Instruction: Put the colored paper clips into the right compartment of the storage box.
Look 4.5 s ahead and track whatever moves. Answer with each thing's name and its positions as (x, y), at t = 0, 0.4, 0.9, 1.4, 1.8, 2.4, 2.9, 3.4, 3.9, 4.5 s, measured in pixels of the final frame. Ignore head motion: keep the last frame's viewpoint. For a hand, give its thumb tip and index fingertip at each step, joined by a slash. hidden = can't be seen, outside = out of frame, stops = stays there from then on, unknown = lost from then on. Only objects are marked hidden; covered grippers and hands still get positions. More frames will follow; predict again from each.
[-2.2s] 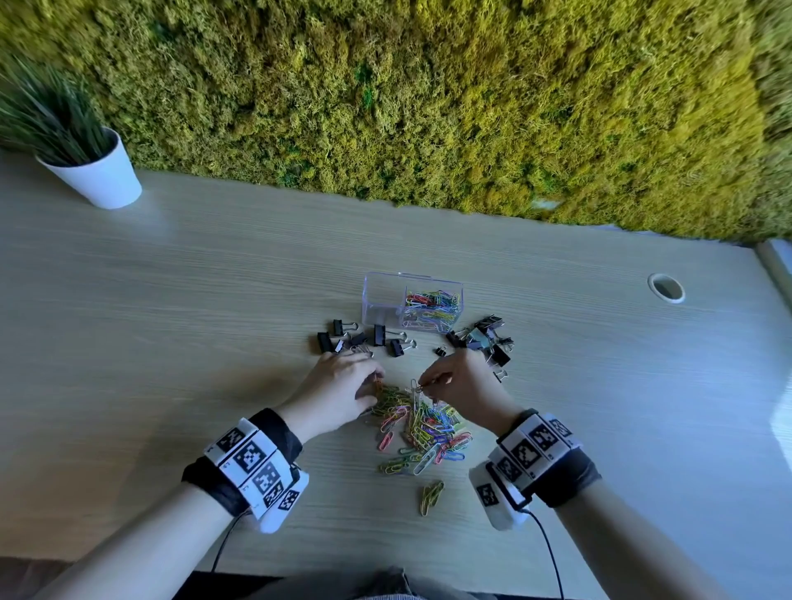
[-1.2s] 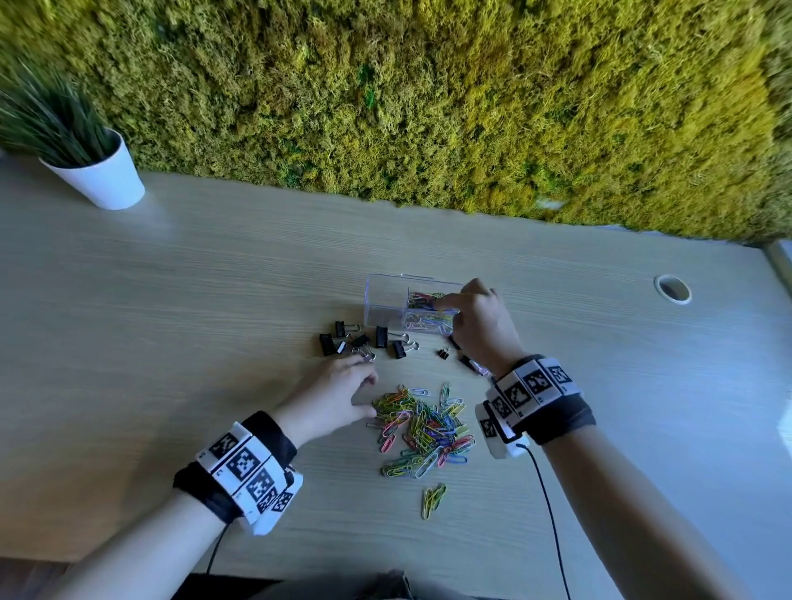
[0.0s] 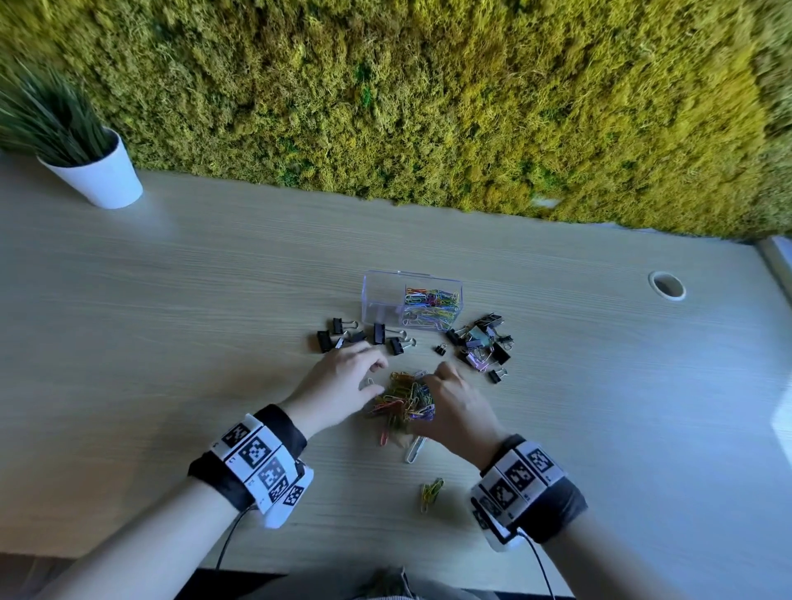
pile of colored paper clips: (406, 401) (410, 408) (415, 414) (415, 414) (415, 414) (414, 408) (409, 416) (420, 412) stops
small bunch of colored paper clips: hidden hidden hidden hidden hidden hidden (425, 392) (452, 339) (434, 296) hidden
small bunch of colored paper clips: hidden hidden hidden hidden hidden hidden hidden hidden (400, 398) (415, 327)
left hand: (384, 389)/(386, 368) (384, 392)/(387, 370) (403, 411)/(415, 375) (369, 392)/(370, 360) (381, 426)/(381, 378) (379, 389)/(381, 364) (390, 410)/(383, 372) (406, 422)/(395, 370) (401, 397)/(403, 380) (423, 337)/(421, 322)
right hand: (406, 426)/(423, 387) (429, 394)/(427, 387) (447, 334)/(445, 323) (459, 300)/(429, 280) (467, 370)/(462, 354) (426, 413)/(418, 356) (419, 400)/(416, 387) (436, 348)/(435, 339) (442, 296)/(445, 283) (485, 327)/(486, 318)

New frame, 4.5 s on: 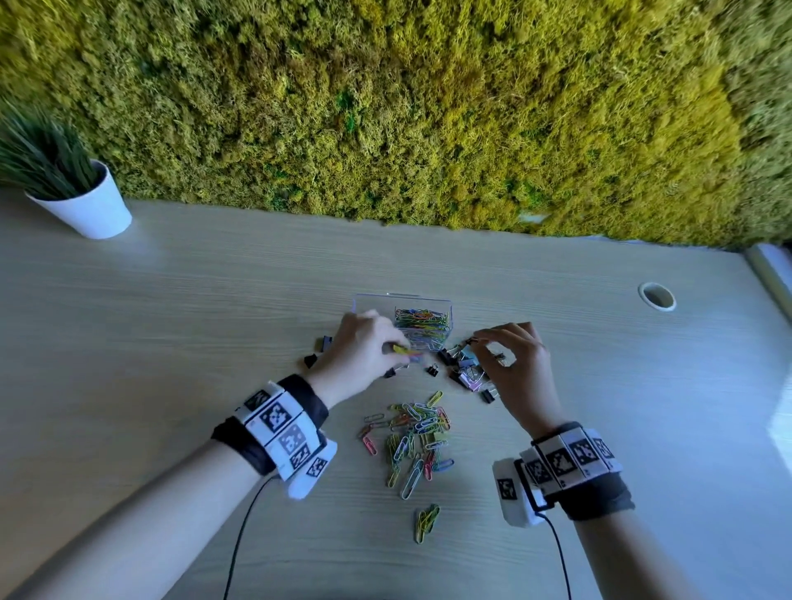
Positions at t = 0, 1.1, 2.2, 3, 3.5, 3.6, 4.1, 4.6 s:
left hand: (413, 360)/(411, 344) (377, 345)/(375, 327) (366, 445)/(359, 412) (378, 414)/(370, 400) (383, 421)/(379, 399) (385, 422)/(384, 392) (390, 428)/(396, 397) (378, 432)/(382, 388)
right hand: (476, 347)/(476, 338) (444, 356)/(425, 310) (449, 415)/(444, 369) (410, 449)/(388, 392) (418, 419)/(415, 417) (417, 412)/(419, 413) (435, 336)/(435, 331) (461, 323)/(438, 314)

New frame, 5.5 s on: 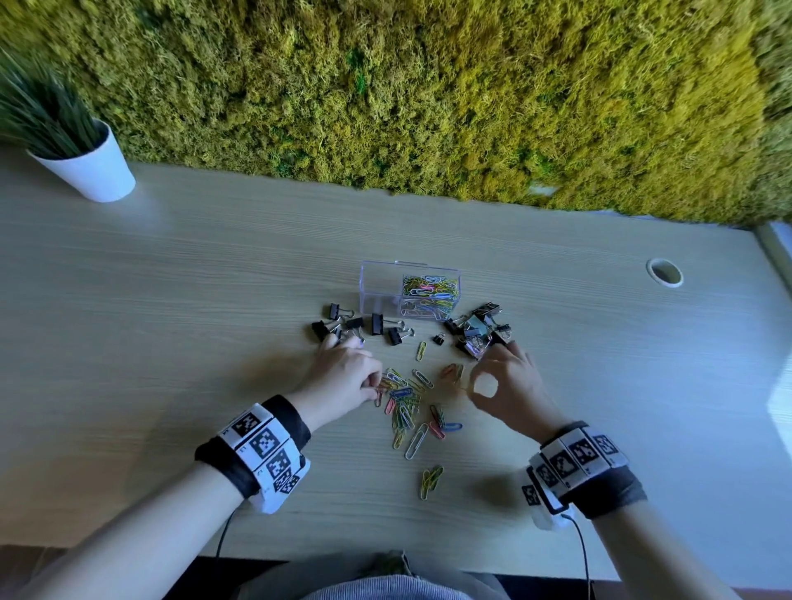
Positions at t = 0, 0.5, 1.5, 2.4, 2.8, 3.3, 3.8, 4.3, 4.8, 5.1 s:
small bunch of colored paper clips: hidden hidden hidden hidden hidden (413, 389) (437, 364) (439, 276) (426, 285) (426, 285)
gold binder clip: (470, 392) (473, 386) (478, 374) stops
left hand: (380, 396)/(372, 387) (383, 393)/(397, 350) (383, 386)/(383, 367) (381, 376)/(389, 356) (375, 376)/(380, 355) (378, 382)/(382, 362) (397, 409)/(390, 369) stops
right hand: (469, 396)/(470, 384) (454, 391)/(421, 374) (395, 403)/(401, 379) (445, 375)/(420, 362) (401, 418)/(405, 349) (410, 392)/(397, 372) (424, 374)/(421, 365) (430, 281)/(428, 275) (468, 296)/(451, 285) (465, 304)/(439, 284)

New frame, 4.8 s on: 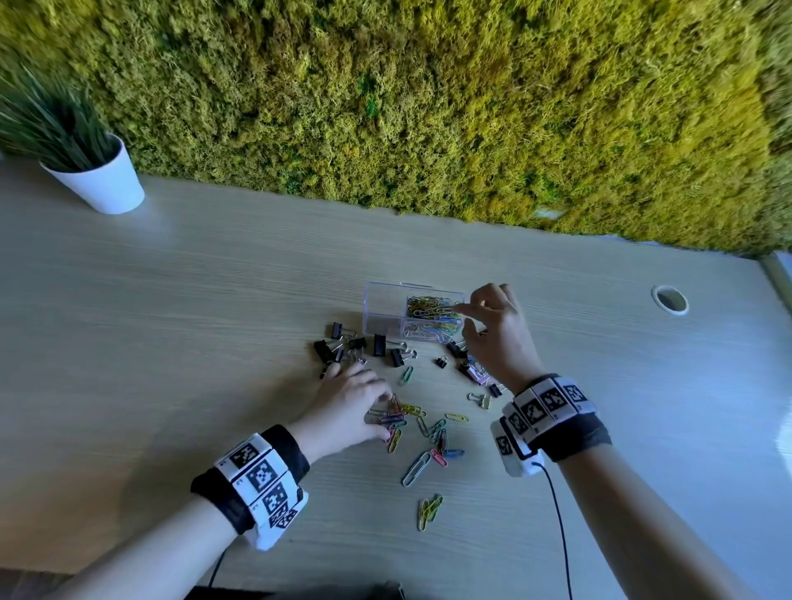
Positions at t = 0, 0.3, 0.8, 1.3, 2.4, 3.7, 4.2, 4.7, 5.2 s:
pile of colored paper clips: (417, 430) (417, 430) (417, 430) (440, 429) (408, 428) (401, 414) (420, 437) stops
small bunch of colored paper clips: hidden hidden hidden hidden hidden (409, 410) (448, 353) (447, 300) (429, 308)
left hand: (396, 434)/(391, 395) (395, 433)/(392, 393) (398, 457)/(379, 403) (440, 522)/(425, 418) (385, 407)/(384, 379) (385, 413)/(382, 386) (391, 416)/(401, 387) (392, 409)/(391, 400) (387, 407)/(385, 403)
right hand: (473, 320)/(455, 309) (469, 329)/(444, 308) (443, 441)/(438, 375) (443, 418)/(448, 380) (436, 410)/(396, 396) (417, 408)/(395, 402) (441, 358)/(438, 346) (442, 304)/(435, 292) (463, 312)/(443, 299)

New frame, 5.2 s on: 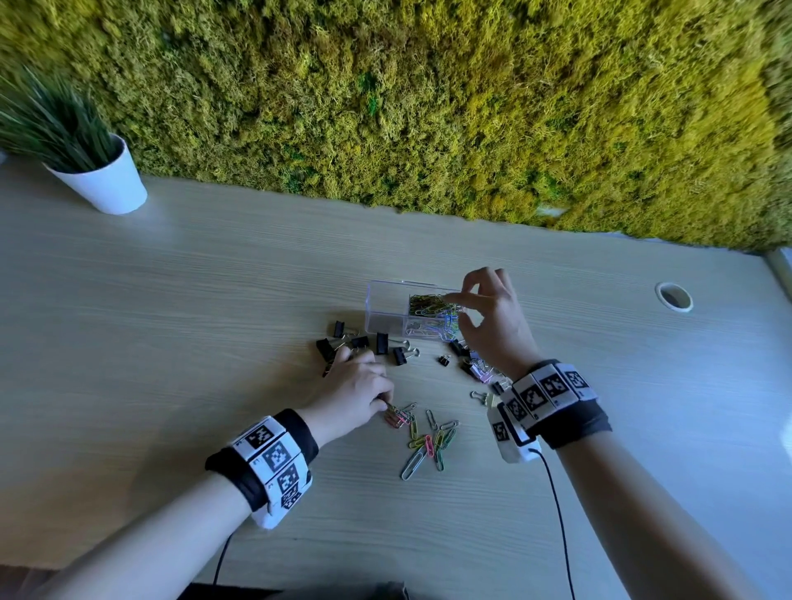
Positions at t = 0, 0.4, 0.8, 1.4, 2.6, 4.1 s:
left hand: (390, 406)/(388, 401) (395, 403)/(389, 399) (412, 366)/(404, 360) (447, 305)/(446, 291) (396, 404)/(392, 396) (419, 298)/(418, 284)
right hand: (466, 310)/(446, 297) (446, 315)/(445, 311) (472, 304)/(471, 291) (491, 329)/(483, 320) (428, 387)/(427, 385) (459, 362)/(434, 360)

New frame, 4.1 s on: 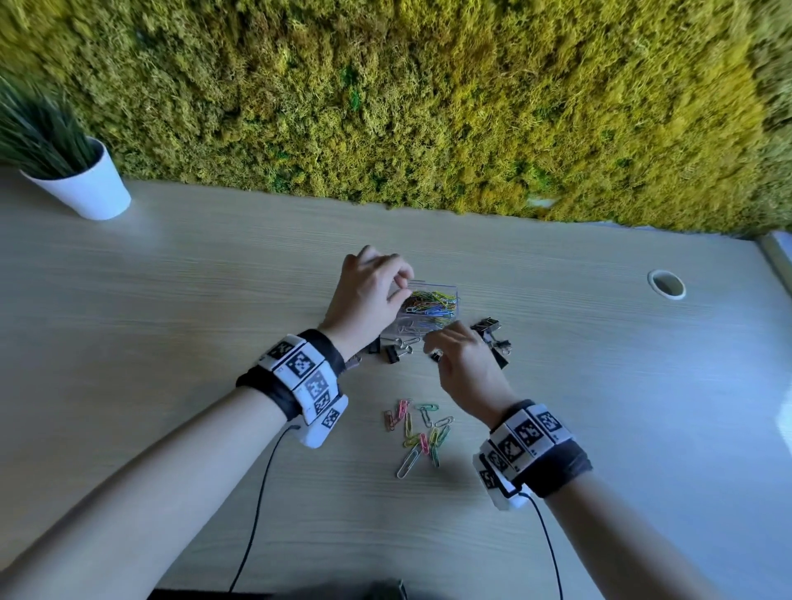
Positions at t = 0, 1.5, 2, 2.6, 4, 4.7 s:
pile of colored paper clips: (418, 433) (412, 413) (415, 407) (423, 420) stops
left hand: (408, 296)/(407, 281) (401, 443)/(380, 404) (411, 416)/(392, 385) (413, 386)/(409, 377) (401, 334)/(393, 328) (388, 413)/(377, 404)
right hand: (451, 358)/(426, 357) (413, 422)/(394, 388) (429, 412)/(419, 391) (442, 401)/(436, 380) (445, 288)/(443, 280) (447, 403)/(444, 406)

